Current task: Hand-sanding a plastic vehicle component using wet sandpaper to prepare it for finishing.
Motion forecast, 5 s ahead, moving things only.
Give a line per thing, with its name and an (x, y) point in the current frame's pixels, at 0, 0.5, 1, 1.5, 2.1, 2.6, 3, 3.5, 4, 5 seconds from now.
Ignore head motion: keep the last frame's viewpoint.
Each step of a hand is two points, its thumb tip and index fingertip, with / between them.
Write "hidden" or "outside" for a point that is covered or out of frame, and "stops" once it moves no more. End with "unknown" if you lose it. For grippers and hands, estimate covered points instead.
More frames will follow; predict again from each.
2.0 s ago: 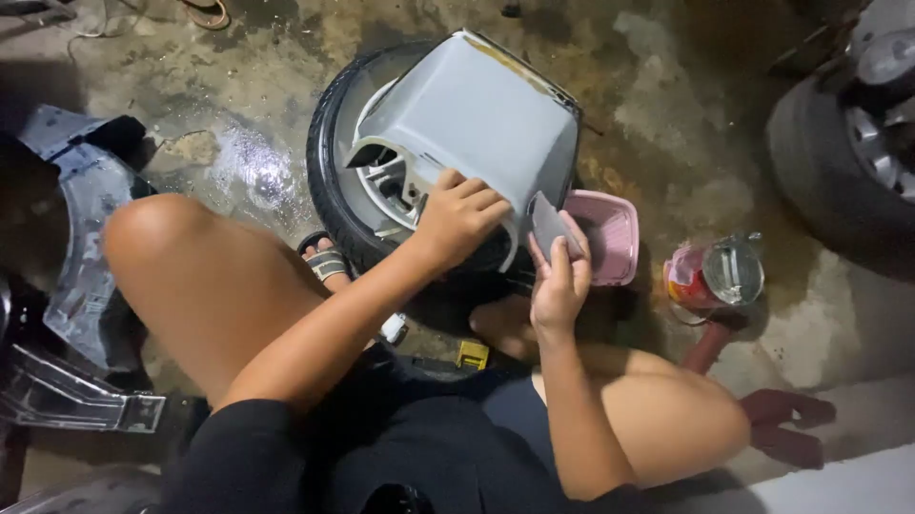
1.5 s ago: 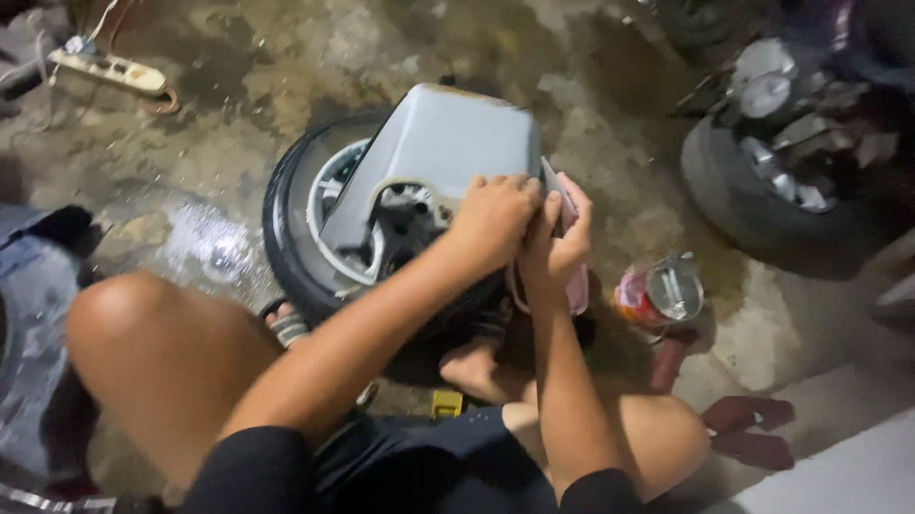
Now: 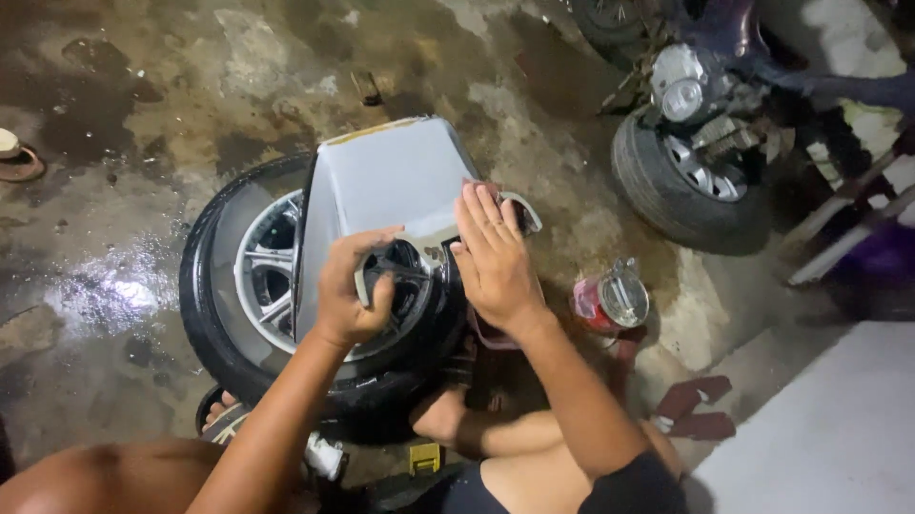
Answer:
grey plastic vehicle cowl: (397, 200) (398, 193) (399, 189) (407, 193) (409, 193) stops
small piece of sandpaper: (482, 194) (474, 196) (479, 198) (504, 194) (514, 194) (508, 200) (522, 194) (544, 202) (543, 186) (593, 213)
right hand: (452, 242)/(455, 197) (449, 241)/(452, 200) (458, 240)/(455, 200) (477, 233)/(483, 196) (493, 236)/(497, 194) (477, 235)/(484, 203) (494, 226)/(511, 189) (537, 239)/(547, 203) (519, 222)/(533, 186) (613, 221)/(603, 204)

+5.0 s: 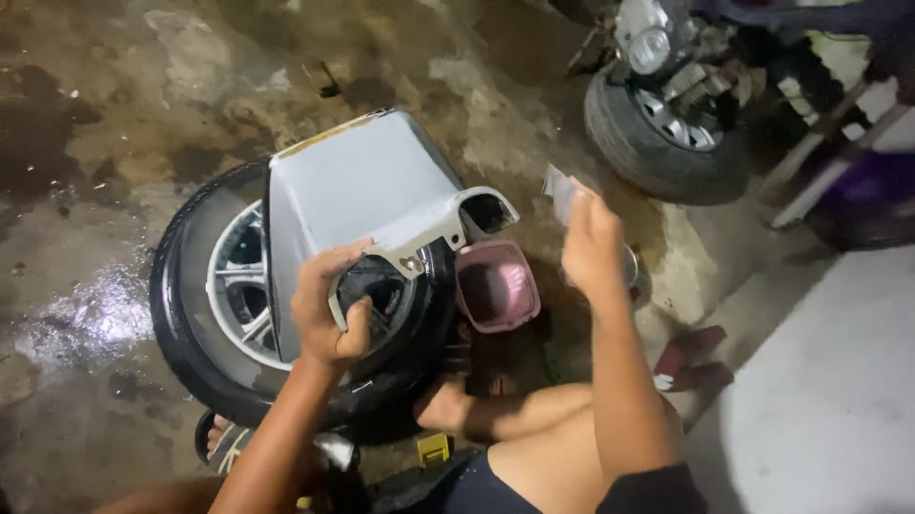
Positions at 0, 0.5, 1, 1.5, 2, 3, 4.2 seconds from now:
grey plastic vehicle cowl: (363, 197) (352, 197) (338, 197) (323, 205) (325, 207) (324, 207) (333, 205)
small piece of sandpaper: (560, 193) (500, 196) (441, 190) (436, 198) (444, 191) (422, 204) (396, 235)
left hand: (364, 296)/(350, 258) (355, 295)/(342, 263) (349, 292)/(346, 254) (347, 297)/(342, 258) (345, 297)/(345, 255) (344, 295)/(339, 257) (353, 294)/(346, 255)
right hand: (581, 200)/(570, 182) (496, 234)/(498, 192) (420, 249)/(426, 202) (413, 246)/(415, 208) (427, 238)/(432, 200) (408, 251)/(409, 214) (379, 280)/(377, 251)

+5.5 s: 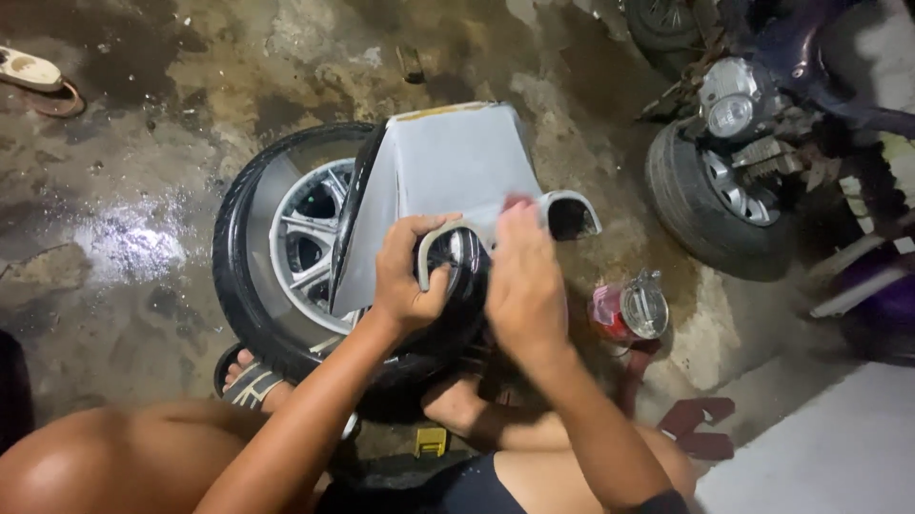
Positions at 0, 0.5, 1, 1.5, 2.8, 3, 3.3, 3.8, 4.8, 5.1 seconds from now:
grey plastic vehicle cowl: (452, 177) (449, 175) (451, 173) (446, 193) (425, 194) (422, 196) (427, 195) (414, 192) stops
small piece of sandpaper: (518, 207) (529, 192) (523, 181) (487, 189) (426, 199) (426, 202) (424, 197) (408, 203) (373, 216) (388, 193)
left hand: (448, 265)/(446, 225) (449, 264)/(444, 224) (450, 258)/(447, 220) (425, 251)/(431, 209) (432, 243)/(421, 194) (434, 245)/(429, 204) (444, 241)/(439, 217) (431, 242)/(427, 212) (421, 253)/(415, 206) (433, 246)/(418, 200)
right hand: (497, 251)/(502, 215) (508, 236)/(514, 199) (498, 224)/(507, 187) (458, 235)/(470, 196) (403, 266)/(409, 211) (419, 247)/(409, 206) (425, 252)/(415, 209) (416, 259)/(410, 203) (390, 276)/(358, 232) (402, 247)/(375, 201)

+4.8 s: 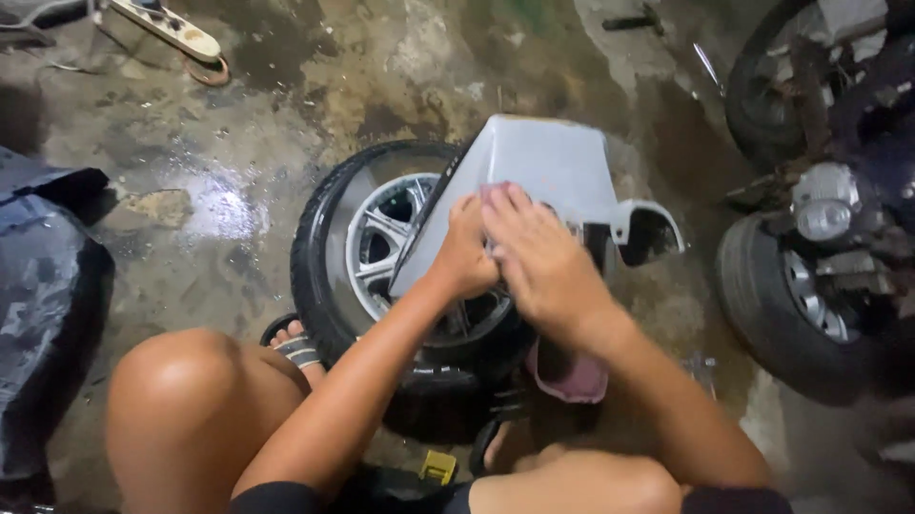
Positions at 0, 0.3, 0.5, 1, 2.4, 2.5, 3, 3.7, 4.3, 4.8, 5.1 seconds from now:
small piece of sandpaper: (496, 194) (514, 178) (492, 196) (503, 189) (496, 199) (522, 177) (528, 179) (502, 174) (486, 197) (552, 178) (539, 175)
right hand: (495, 250)/(480, 205) (513, 226)/(500, 183) (491, 256)/(472, 213) (498, 242)/(492, 196) (491, 265)/(472, 220) (513, 233)/(508, 188) (515, 220)/(510, 186) (496, 227)/(491, 184) (482, 258)/(467, 217) (550, 209)/(544, 177) (540, 205)/(534, 174)

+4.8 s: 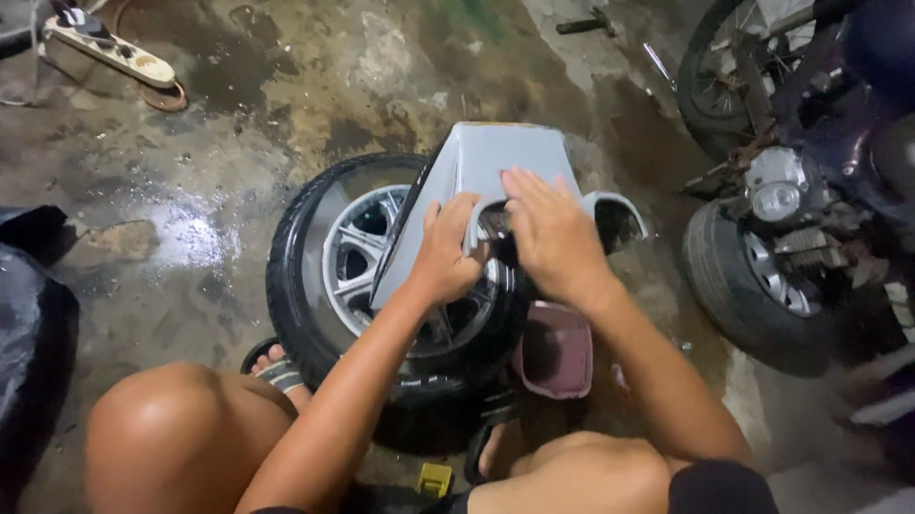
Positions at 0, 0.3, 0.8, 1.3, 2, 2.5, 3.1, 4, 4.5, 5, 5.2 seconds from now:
small piece of sandpaper: (512, 178) (499, 176) (485, 185) (465, 200) (514, 181) (528, 187) (563, 187) (486, 188) (477, 188) (468, 203) (504, 178)
right hand: (512, 209)/(504, 178) (502, 205)/(495, 176) (486, 231)/(475, 192) (465, 258)/(446, 218) (493, 221)/(496, 184) (512, 237)/(514, 195) (546, 224)/(546, 190) (464, 236)/(463, 195) (475, 236)/(468, 200) (457, 266)/(447, 218) (490, 219)/(489, 180)

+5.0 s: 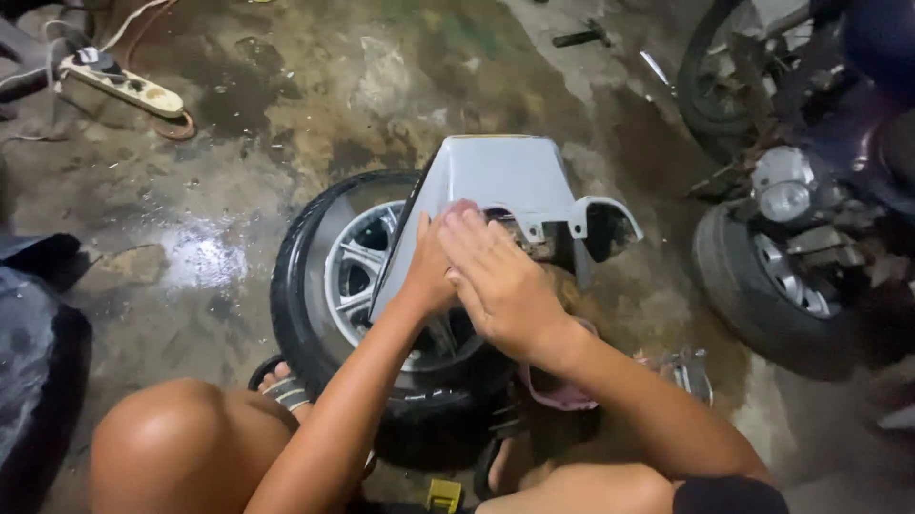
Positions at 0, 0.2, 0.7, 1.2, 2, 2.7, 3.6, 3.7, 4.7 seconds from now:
small piece of sandpaper: (457, 213) (492, 186) (552, 198) (503, 191) (600, 185) (627, 211) (453, 210) (457, 225) (539, 280)
left hand: (476, 260)/(480, 215) (481, 254)/(483, 218) (478, 245)/(486, 224) (478, 249)/(485, 228) (465, 247)/(482, 223) (465, 242)/(483, 220) (475, 247)/(476, 220) (478, 252)/(479, 223) (473, 244)/(479, 216)
right hand: (449, 275)/(437, 228) (481, 228)/(478, 189) (534, 228)/(534, 197) (487, 238)/(485, 197) (583, 231)/(584, 194) (610, 227)/(621, 206) (448, 267)/(436, 223) (456, 290)/(438, 248) (579, 294)/(546, 284)

